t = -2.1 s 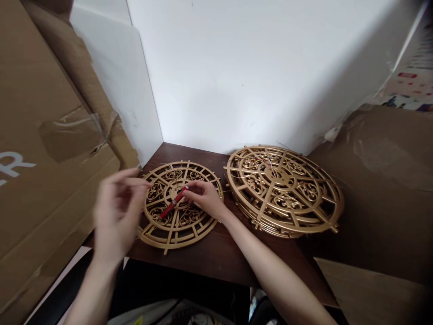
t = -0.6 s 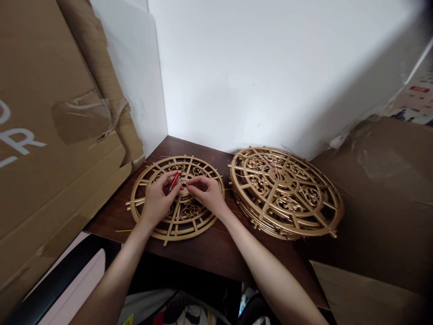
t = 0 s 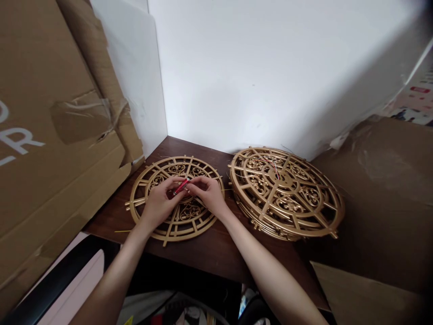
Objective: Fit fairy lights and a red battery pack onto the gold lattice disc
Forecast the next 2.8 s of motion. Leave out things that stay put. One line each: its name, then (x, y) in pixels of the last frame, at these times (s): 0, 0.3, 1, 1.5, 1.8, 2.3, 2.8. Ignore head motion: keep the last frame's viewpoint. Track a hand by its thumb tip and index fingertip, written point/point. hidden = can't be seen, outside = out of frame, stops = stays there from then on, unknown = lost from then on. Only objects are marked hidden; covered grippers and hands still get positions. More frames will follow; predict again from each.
slim red battery pack: (181, 187) (178, 185) (172, 180) (174, 181) (178, 184) stops
left hand: (188, 190)/(187, 181) (186, 189)/(184, 181) (181, 183)/(176, 175) (184, 186)/(179, 177) (187, 189)/(183, 179) stops

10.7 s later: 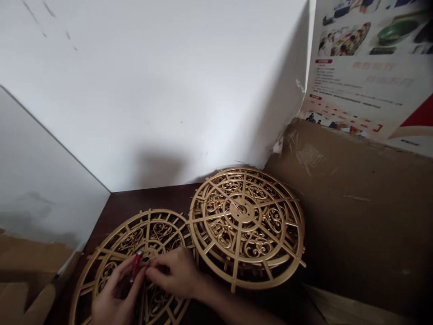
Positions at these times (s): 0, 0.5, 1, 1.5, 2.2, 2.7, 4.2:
slim red battery pack: (136, 266) (137, 267) (140, 268) (138, 276) (138, 280) (135, 284) (134, 284)
left hand: (142, 269)/(135, 258) (144, 273)/(140, 255) (146, 272)/(143, 255) (146, 278)/(145, 258) (144, 286)/(148, 265) (146, 287)/(143, 267) (144, 285)/(142, 268)
right hand: (145, 273)/(145, 276) (145, 276)/(148, 281) (148, 273)/(149, 281) (147, 280)/(149, 284) (145, 285)/(151, 287) (150, 275)/(156, 288) (145, 281)/(148, 276)

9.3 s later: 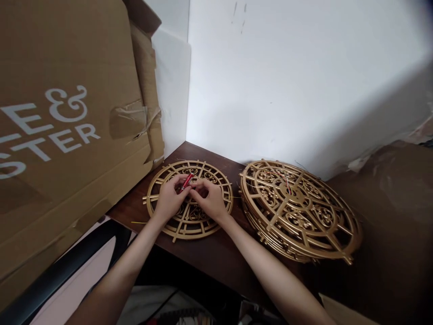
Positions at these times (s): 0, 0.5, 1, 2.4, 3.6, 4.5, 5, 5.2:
right hand: (191, 190)/(191, 189) (196, 189)/(196, 188) (199, 185)/(203, 179) (196, 187)/(195, 187) (200, 185)/(202, 188) (195, 191)/(195, 195) stops

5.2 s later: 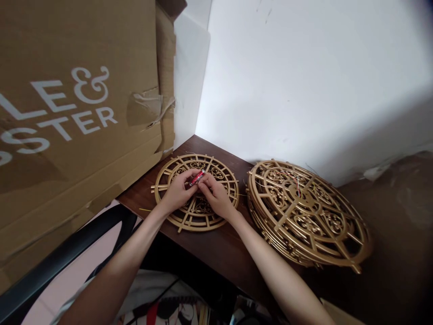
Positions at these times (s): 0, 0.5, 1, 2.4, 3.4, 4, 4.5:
slim red battery pack: (196, 179) (194, 178) (190, 175) (195, 175) (197, 180) (197, 182) (185, 193)
right hand: (201, 184)/(200, 189) (202, 183)/(204, 181) (207, 179)/(206, 178) (203, 181)/(203, 179) (204, 181)/(203, 179) (204, 180)/(203, 179) (200, 186)/(199, 184)

